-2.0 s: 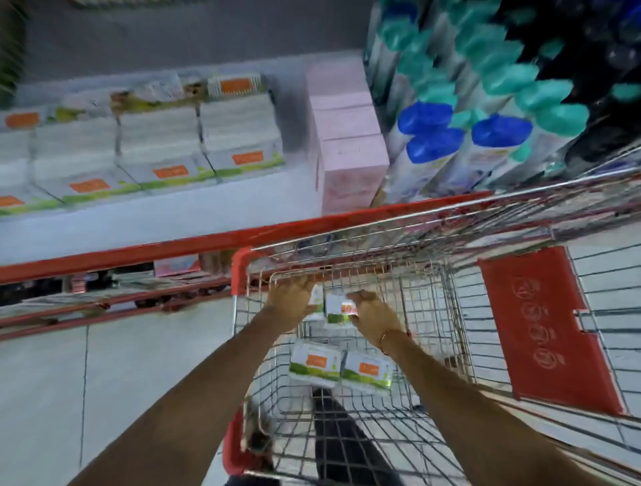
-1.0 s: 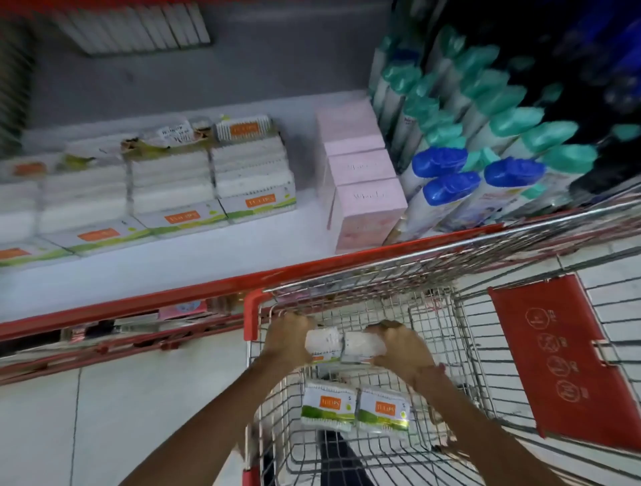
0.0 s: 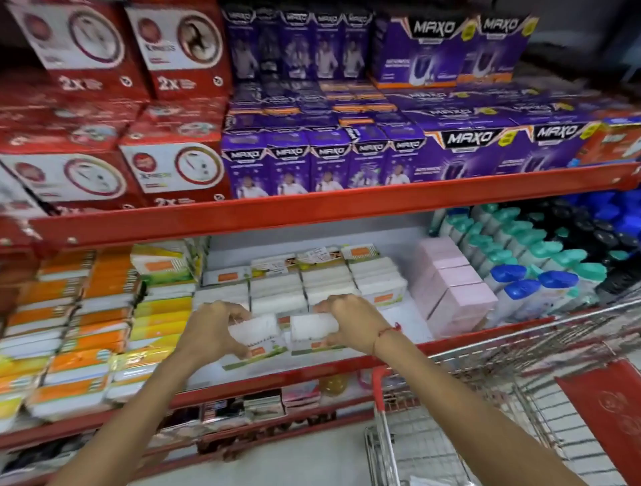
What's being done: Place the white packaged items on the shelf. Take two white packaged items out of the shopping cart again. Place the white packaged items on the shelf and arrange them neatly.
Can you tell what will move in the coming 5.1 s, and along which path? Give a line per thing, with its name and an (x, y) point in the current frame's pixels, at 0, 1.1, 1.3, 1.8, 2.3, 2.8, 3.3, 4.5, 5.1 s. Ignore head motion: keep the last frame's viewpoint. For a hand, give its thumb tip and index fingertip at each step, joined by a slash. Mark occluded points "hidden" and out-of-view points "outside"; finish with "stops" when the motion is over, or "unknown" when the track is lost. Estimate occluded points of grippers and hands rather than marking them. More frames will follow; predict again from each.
white pack with orange and green label: (254, 340) (209, 362) (209, 362) (209, 362) (209, 362) (209, 362) (209, 362) (209, 362) (219, 354)
white pack with orange and green label: (316, 332) (274, 353) (274, 353) (274, 353) (274, 353) (274, 353) (274, 353) (274, 353) (284, 343)
white pack with orange and green label: (429, 482) (429, 482) (429, 482) outside outside (446, 482) (420, 368) (355, 338) (355, 338)
white pack with orange and green label: outside outside outside outside outside outside (470, 371) (412, 326) (412, 326)
left hand: (257, 358)/(249, 319) (340, 366)/(341, 355) (407, 387)/(407, 378) (447, 476)/(442, 460) outside/(430, 469) outside/(442, 455) (424, 379)/(414, 341) (307, 330)/(305, 337) (217, 350)/(226, 372)
right hand: (321, 342)/(313, 304) (365, 373)/(358, 366) (420, 404)/(413, 398) outside/(481, 469) outside/(489, 481) outside/(495, 470) (492, 382)/(467, 349) (346, 337)/(346, 338) (275, 347)/(279, 354)

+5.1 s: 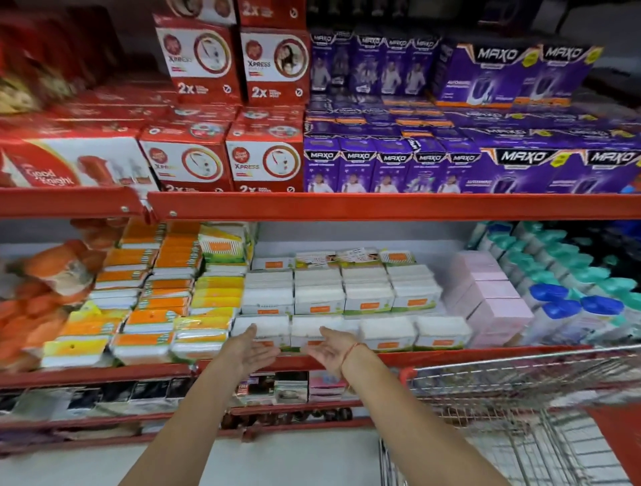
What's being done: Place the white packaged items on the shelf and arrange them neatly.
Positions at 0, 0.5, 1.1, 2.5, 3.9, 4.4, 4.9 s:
white pack with orange and green label: (319, 331) (322, 320) stops
white pack with orange and green label: (388, 334) (388, 334) (388, 334) (375, 317) stops
white pack with orange and green label: (442, 332) (442, 332) (442, 332) (423, 315) stops
left hand: (263, 324)/(266, 347) (269, 312)/(271, 334) (272, 314)/(277, 339) (374, 312)/(367, 321) (289, 336)/(275, 289) (334, 337)/(317, 268) (400, 323)/(387, 266)
right hand: (313, 330)/(314, 339) (314, 321)/(320, 318) (321, 317)/(321, 327) (426, 308)/(419, 317) (310, 331)/(307, 270) (336, 329)/(343, 258) (409, 329)/(409, 264)

